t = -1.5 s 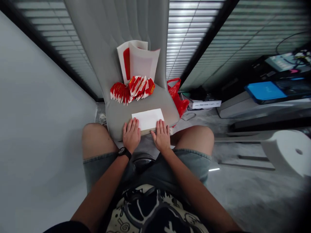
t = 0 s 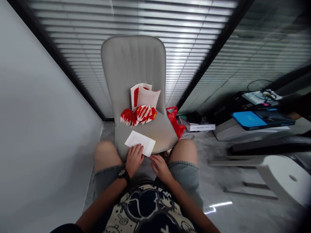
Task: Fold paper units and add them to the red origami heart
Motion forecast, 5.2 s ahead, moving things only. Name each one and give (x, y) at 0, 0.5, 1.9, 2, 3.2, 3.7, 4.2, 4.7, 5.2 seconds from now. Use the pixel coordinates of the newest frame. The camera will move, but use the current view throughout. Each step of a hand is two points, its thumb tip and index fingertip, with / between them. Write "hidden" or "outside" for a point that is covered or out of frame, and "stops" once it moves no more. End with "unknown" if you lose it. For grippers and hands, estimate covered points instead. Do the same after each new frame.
white paper sheet with red and gold face: (140, 143) (142, 145) (152, 139) (152, 138) (151, 142) (150, 142) stops
left hand: (142, 155)/(145, 148) (143, 157)/(146, 152) (144, 146)/(142, 138) (144, 146)/(141, 136) (144, 147)/(143, 149) (143, 147)/(143, 150) (143, 148)/(145, 140) stops
right hand: (153, 162)/(149, 157) (161, 157)/(158, 153) (159, 141)/(157, 144) (159, 141)/(158, 144) (157, 144)/(159, 147) (157, 142)/(159, 146) (156, 142)/(159, 146) (155, 143)/(157, 136) (148, 147)/(150, 138)

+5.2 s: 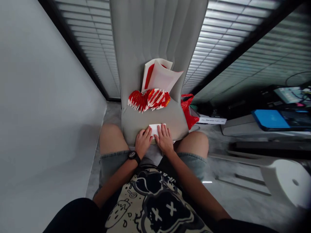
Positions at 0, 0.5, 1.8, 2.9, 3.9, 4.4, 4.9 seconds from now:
white paper sheet with red and gold face: (156, 129) (157, 131) (157, 130) (156, 131) (150, 128) (157, 140) (162, 144)
left hand: (152, 137)/(152, 128) (152, 137)/(155, 129) (155, 137)/(149, 124) (86, 130)/(76, 124) (127, 130)/(129, 126) (152, 148)/(154, 131) (153, 148)/(155, 142)
right hand: (155, 135)/(158, 126) (156, 135)/(163, 125) (160, 134)/(168, 126) (161, 134)/(166, 125) (149, 125)/(149, 125) (161, 143)/(157, 142) (168, 149)/(164, 149)

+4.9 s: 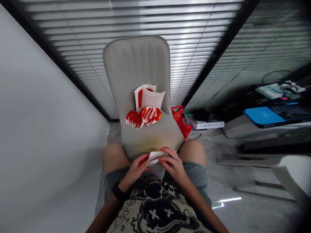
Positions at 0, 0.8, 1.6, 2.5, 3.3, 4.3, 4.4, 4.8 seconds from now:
white paper sheet with red and gold face: (157, 156) (148, 141) stops
left hand: (149, 160)/(152, 155) (144, 144)/(144, 141) (147, 146)/(149, 145) (148, 153)/(152, 147) (147, 154)/(148, 145) (142, 154)/(141, 143) stops
right hand: (162, 160)/(159, 160) (160, 149)/(156, 145) (159, 144)/(158, 144) (159, 144)/(158, 143) (151, 153)/(152, 143) (143, 153)/(146, 143) (144, 153)/(147, 144) (154, 153)/(156, 145)

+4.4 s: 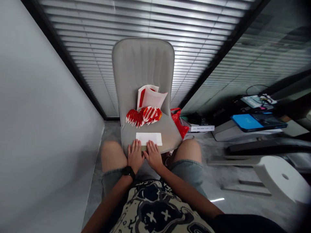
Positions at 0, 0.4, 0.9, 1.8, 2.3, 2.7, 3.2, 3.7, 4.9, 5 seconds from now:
left hand: (143, 152)/(140, 141) (144, 151)/(139, 141) (150, 153)/(150, 143) (144, 153)/(142, 144) (142, 153)/(140, 143) (141, 154)/(139, 145) (147, 140)/(149, 140) (145, 152)/(145, 150) (151, 154)/(151, 145) (152, 152)/(150, 143)
right hand: (144, 151)/(146, 142) (153, 151)/(155, 143) (157, 151)/(157, 143) (157, 149)/(158, 144) (151, 137)/(152, 133) (152, 134)/(153, 134) (151, 146)/(148, 142) (157, 140)/(161, 130) (155, 153)/(154, 144) (155, 152)/(154, 143)

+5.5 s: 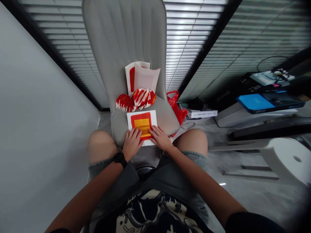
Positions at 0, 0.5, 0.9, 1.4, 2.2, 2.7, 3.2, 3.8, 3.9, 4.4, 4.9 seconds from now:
left hand: (143, 140)/(143, 131) (143, 140)/(142, 134) (143, 141)/(143, 134) (142, 140)/(143, 135) (140, 138)/(141, 134) (139, 135)/(139, 133) (140, 136)/(140, 133) (141, 141)/(142, 135) (141, 140)/(142, 135) (139, 136)/(140, 132) (138, 134)/(139, 132)
right hand: (150, 138)/(148, 130) (151, 136)/(149, 131) (150, 138)/(149, 131) (150, 137)/(148, 132) (151, 135)/(149, 131) (150, 132)/(149, 131) (151, 132)/(149, 130) (150, 139)/(148, 133) (150, 138)/(148, 133) (149, 134)/(148, 132) (150, 131)/(149, 130)

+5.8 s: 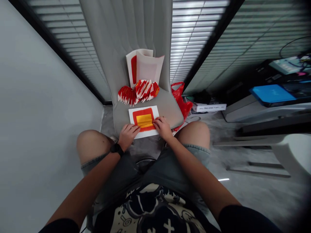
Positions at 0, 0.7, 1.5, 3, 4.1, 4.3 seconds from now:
left hand: (137, 131)/(142, 129) (136, 134)/(140, 130) (136, 135)/(137, 127) (143, 124)/(151, 120) (139, 129)/(140, 124) (139, 129)/(141, 124)
right hand: (154, 123)/(152, 123) (136, 135)/(136, 126) (152, 130)/(154, 119) (155, 132)/(155, 123) (154, 128)/(153, 122) (152, 130)/(150, 123)

